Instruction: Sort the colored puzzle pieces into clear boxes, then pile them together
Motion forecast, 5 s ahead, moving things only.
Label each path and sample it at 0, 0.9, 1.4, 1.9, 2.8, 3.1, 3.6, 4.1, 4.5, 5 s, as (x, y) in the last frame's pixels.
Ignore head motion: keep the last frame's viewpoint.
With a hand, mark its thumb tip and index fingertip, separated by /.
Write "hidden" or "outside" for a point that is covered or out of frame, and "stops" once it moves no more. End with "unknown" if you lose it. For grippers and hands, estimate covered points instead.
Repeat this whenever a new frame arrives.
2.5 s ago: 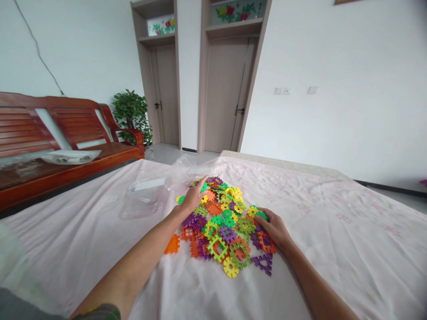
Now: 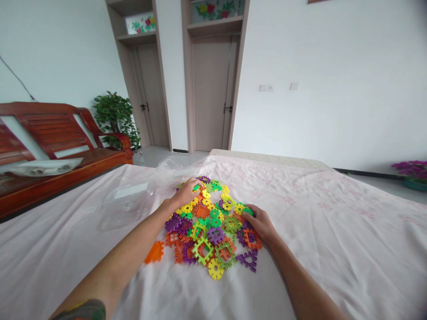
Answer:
pile of colorful puzzle pieces: (210, 224) (211, 226) (211, 226) (211, 227) (210, 227) (210, 227) (210, 226) (210, 224) (218, 219) (224, 213)
left hand: (198, 190)/(203, 188) (220, 225)/(220, 204) (217, 220)/(215, 207) (210, 205)/(209, 199) (208, 212)/(215, 206) (209, 209)/(214, 204) (197, 202)/(200, 197) (185, 265)/(187, 219) (214, 244)/(211, 210) (226, 215)/(229, 200)
right hand: (243, 212)/(241, 208) (244, 212)/(242, 208) (244, 213)/(242, 208) (244, 213)/(241, 208) (244, 212)/(241, 208) (244, 212)/(241, 208) (244, 213)/(241, 208) (243, 213)/(241, 207) (248, 210)/(246, 205) (261, 205)/(261, 200)

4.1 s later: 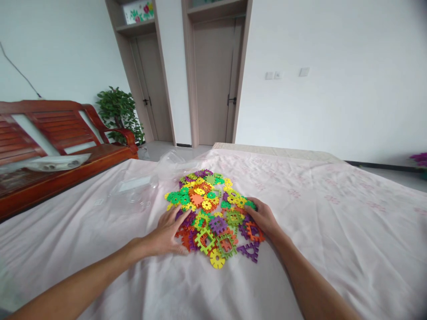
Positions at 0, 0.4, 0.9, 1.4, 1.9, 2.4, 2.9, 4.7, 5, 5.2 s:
pile of colorful puzzle pieces: (212, 216) (220, 211) (226, 205) (225, 204) (223, 202) (222, 200) (220, 202) hidden (230, 208) (232, 211)
left hand: (188, 255)/(190, 211) (216, 235)/(213, 203) (228, 208)/(231, 193) (247, 261)/(252, 232) (232, 226)/(239, 215) (221, 224)/(233, 217) (199, 192)/(194, 184) unknown
right hand: (246, 206)/(243, 200) (250, 203)/(248, 198) (264, 198)/(264, 193) (262, 196)/(259, 189) (267, 196)/(262, 194) (265, 197)/(261, 196) stops

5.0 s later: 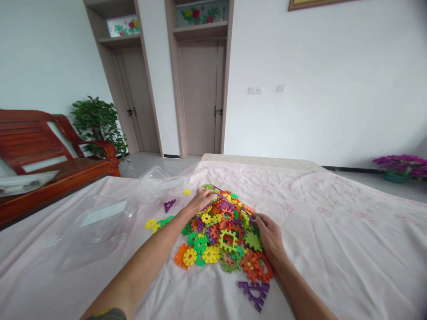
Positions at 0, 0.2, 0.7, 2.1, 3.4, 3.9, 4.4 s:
pile of colorful puzzle pieces: (222, 233) (225, 238) (223, 239) (222, 241) (221, 237) (219, 236) (217, 236)
left hand: (216, 196)/(215, 193) (230, 220)/(227, 202) (191, 203)/(185, 198) (178, 220)/(174, 213) (204, 218)/(196, 204) (200, 213)/(197, 206) (198, 219)/(196, 204)
right hand: (256, 216)/(251, 216) (257, 217)/(252, 216) (256, 217)/(252, 217) (254, 216)/(249, 211) (221, 194)/(216, 195) (220, 200)/(221, 199) (217, 209)/(212, 205)

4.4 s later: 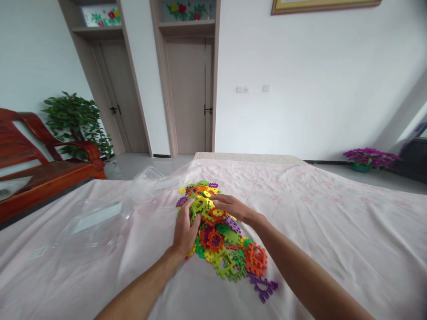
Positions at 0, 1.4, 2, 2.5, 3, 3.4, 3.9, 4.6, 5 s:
pile of colorful puzzle pieces: (215, 229) (206, 222) stops
left hand: (198, 215)/(194, 201) (196, 215)/(201, 207) (186, 207)/(188, 199) (185, 207)/(187, 200) (184, 208)/(189, 201) (184, 207)/(187, 202) (180, 207)/(185, 204) (165, 197)/(175, 194) (142, 189)/(146, 191)
right hand: (215, 204)/(210, 201) (264, 236)/(266, 225) (282, 228)/(286, 223) (284, 225)/(286, 225) (285, 225)/(287, 226) (285, 225)/(287, 226) stops

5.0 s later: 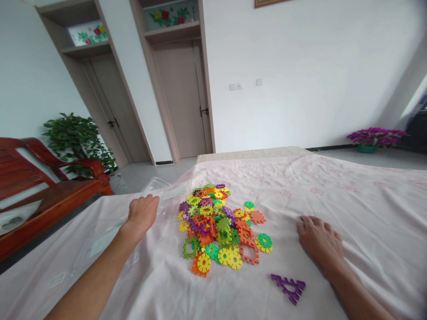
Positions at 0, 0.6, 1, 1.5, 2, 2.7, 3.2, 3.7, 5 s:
pile of colorful puzzle pieces: (219, 228) (219, 228) (219, 228) (219, 229) (220, 231) (228, 235) (228, 234) (232, 236) (233, 242)
left hand: (151, 203)/(156, 205) (150, 204)/(149, 206) (149, 205)/(151, 201) (196, 224)/(192, 209) (204, 208)/(204, 200) (216, 186)/(213, 185) (227, 196)/(223, 198) (240, 191)/(238, 186) (215, 282)/(208, 227)
right hand: (300, 224)/(302, 219) (299, 225)/(301, 218) (299, 225)/(301, 218) (296, 225)/(297, 217) (243, 213)/(240, 208) (256, 204)/(250, 203) (257, 203)/(249, 204) (261, 201)/(253, 203) (250, 219)/(243, 204)

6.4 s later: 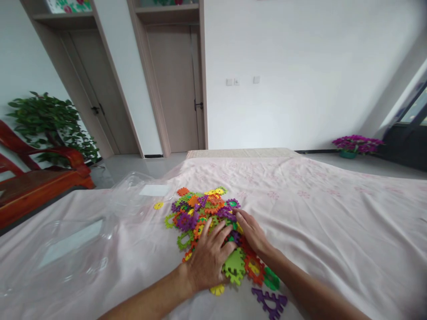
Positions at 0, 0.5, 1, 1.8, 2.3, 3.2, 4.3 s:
pile of colorful puzzle pieces: (213, 233) (207, 226) (201, 219) (202, 221) (199, 222) stops
left hand: (236, 274)/(237, 247) (210, 244)/(220, 220) (217, 237)/(225, 224) (188, 207)/(190, 202) (181, 205)/(182, 201) stops
right hand: (237, 215)/(230, 210) (248, 247)/(238, 208) (232, 247)/(228, 215) (233, 202)/(228, 198) (233, 231)/(232, 212) (211, 188)/(209, 191) (246, 182)/(244, 184)

